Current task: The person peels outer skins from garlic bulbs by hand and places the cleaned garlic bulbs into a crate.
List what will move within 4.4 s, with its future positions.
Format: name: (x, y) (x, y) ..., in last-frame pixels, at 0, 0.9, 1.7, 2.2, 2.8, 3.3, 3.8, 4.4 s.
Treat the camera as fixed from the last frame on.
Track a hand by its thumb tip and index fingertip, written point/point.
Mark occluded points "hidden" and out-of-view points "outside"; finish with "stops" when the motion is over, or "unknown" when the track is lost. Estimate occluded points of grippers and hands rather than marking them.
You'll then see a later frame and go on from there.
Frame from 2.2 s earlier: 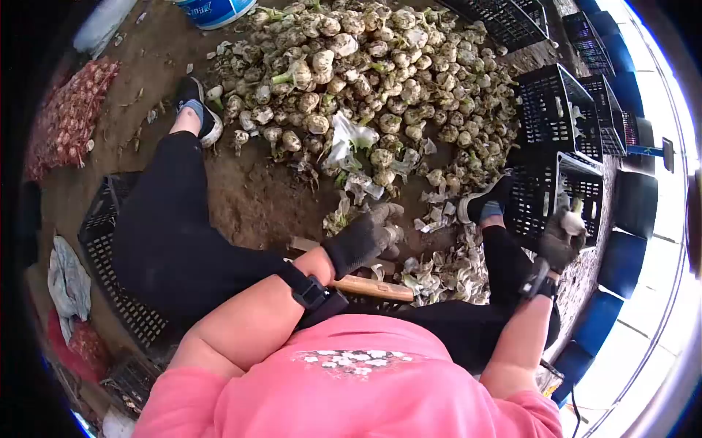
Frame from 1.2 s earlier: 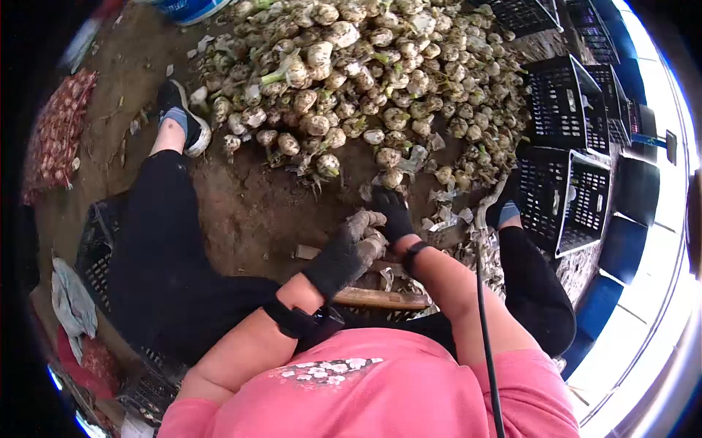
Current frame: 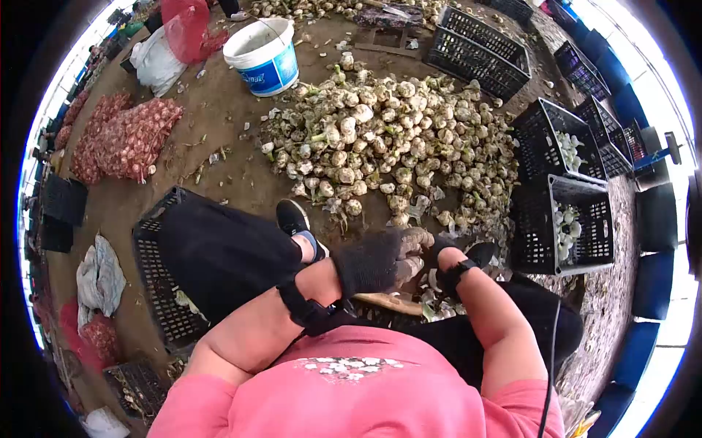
garlic bulb with pale stalk: hidden (376, 124) (442, 182) (465, 215) (466, 228) (450, 227) (467, 228) (483, 236)
left hand: (415, 263)/(428, 240) (397, 185)/(400, 178) (436, 189)/(435, 175) (460, 194)/(460, 208) (458, 218)/(463, 217) (440, 218)/(451, 218) (461, 218)/(465, 216) (473, 230)/(482, 221)
right hand: (416, 253)/(414, 245) (377, 133)/(376, 117) (436, 189)/(445, 170) (453, 221)/(476, 204) (448, 242)/(474, 219) (434, 237)/(459, 214) (451, 236)/(474, 222) (472, 243)/(495, 230)

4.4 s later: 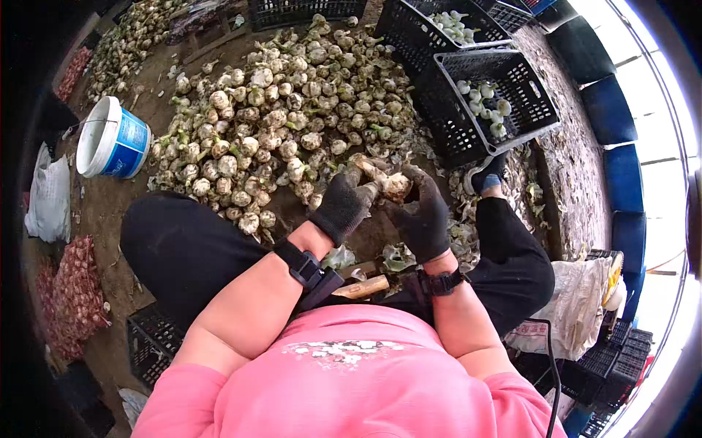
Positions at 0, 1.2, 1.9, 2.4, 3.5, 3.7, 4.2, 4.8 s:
garlic bulb with pale stalk: (395, 186) (397, 190) (358, 197) (360, 186) hidden hidden hidden hidden
garlic bulb with green stalk: hidden hidden hidden hidden (306, 136) (331, 132) (341, 181) (340, 189)
left hand: (380, 186)/(385, 169) (364, 228)/(370, 204) (353, 217)/(361, 185) (351, 207)/(358, 172) (334, 199)/(334, 193) (326, 190)/(316, 173) (320, 169)/(331, 169) (317, 194)/(324, 168)
right hand: (386, 202)/(405, 171) (413, 188)/(404, 177) (360, 207)/(373, 201) (384, 207)/(388, 204) (307, 148)/(308, 132) (323, 131)/(328, 124) (342, 199)/(345, 166) (341, 197)/(341, 172)

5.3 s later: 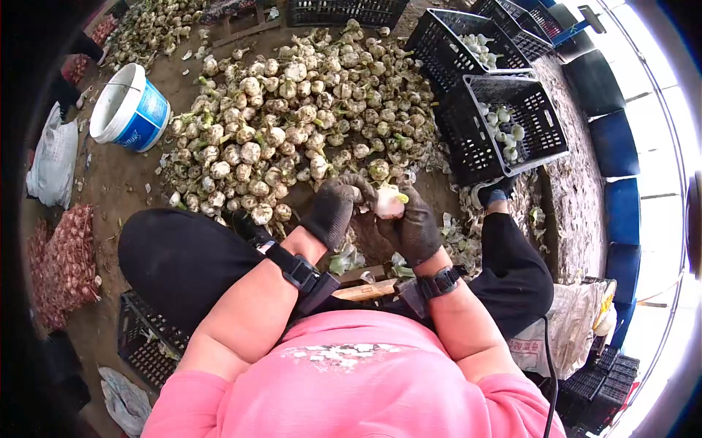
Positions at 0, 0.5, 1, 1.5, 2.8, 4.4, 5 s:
garlic bulb with green stalk: (388, 203) (391, 192) (379, 195) (382, 184) (402, 182) hidden hidden
large garlic bulb with green stalk: hidden hidden hidden hidden hidden (368, 153) (395, 195)
left hand: (358, 197)/(374, 194) (397, 207)/(398, 179) (371, 215)/(377, 182) (381, 210)/(384, 173) (395, 201)/(404, 174) (364, 180)/(344, 159) (384, 181)/(382, 175)
right hand: (408, 187)/(381, 187) (407, 193)/(399, 181) (379, 205)/(389, 210) (387, 202)/(390, 196) (409, 193)/(406, 195) (375, 149)/(368, 147) (382, 212)/(403, 170)

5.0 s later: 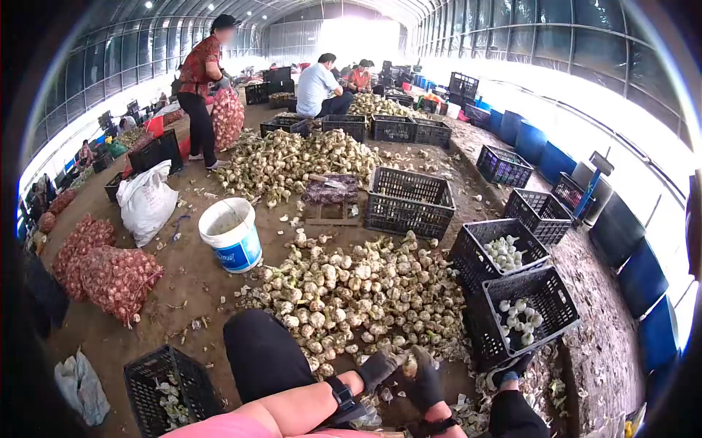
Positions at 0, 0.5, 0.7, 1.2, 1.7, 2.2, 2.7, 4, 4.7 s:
large garlic bulb with green stalk: (410, 365) (413, 359) (418, 362) (420, 370) (430, 363) (412, 356) (411, 356) (426, 365) (495, 339)
left hand: (405, 356)/(405, 353) (404, 355)/(409, 342) (401, 355)/(414, 343) (401, 361)/(414, 360) (420, 373)/(428, 361) (399, 373)/(402, 342) (401, 374)/(398, 342) (407, 376)/(423, 352) (402, 379)/(413, 360)
right hand: (398, 373)/(416, 348) (399, 368)/(421, 342) (424, 357)/(420, 348) (430, 360)/(419, 357) (440, 365)/(441, 354) (420, 368)/(425, 363) (417, 366)/(419, 365) (453, 366)/(448, 367) (499, 340)/(488, 335)

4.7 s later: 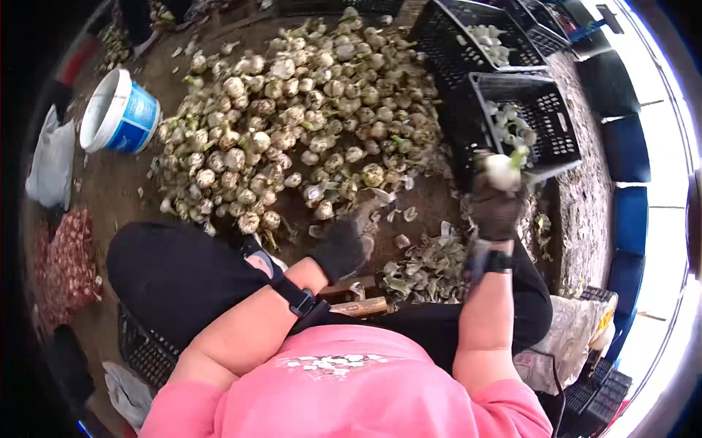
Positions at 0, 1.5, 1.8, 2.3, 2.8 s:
large garlic bulb with green stalk: (373, 174) (384, 233) (385, 231) (386, 237) (397, 234)
left hand: (369, 238)/(380, 203) (366, 221)/(373, 206) (363, 225)/(375, 201) (370, 233)/(375, 214) (374, 254)/(404, 224)
right hand: (508, 176)/(490, 162) (375, 251)/(390, 204) (372, 260)/(394, 198) (370, 267)/(393, 203) (410, 223)/(400, 209)

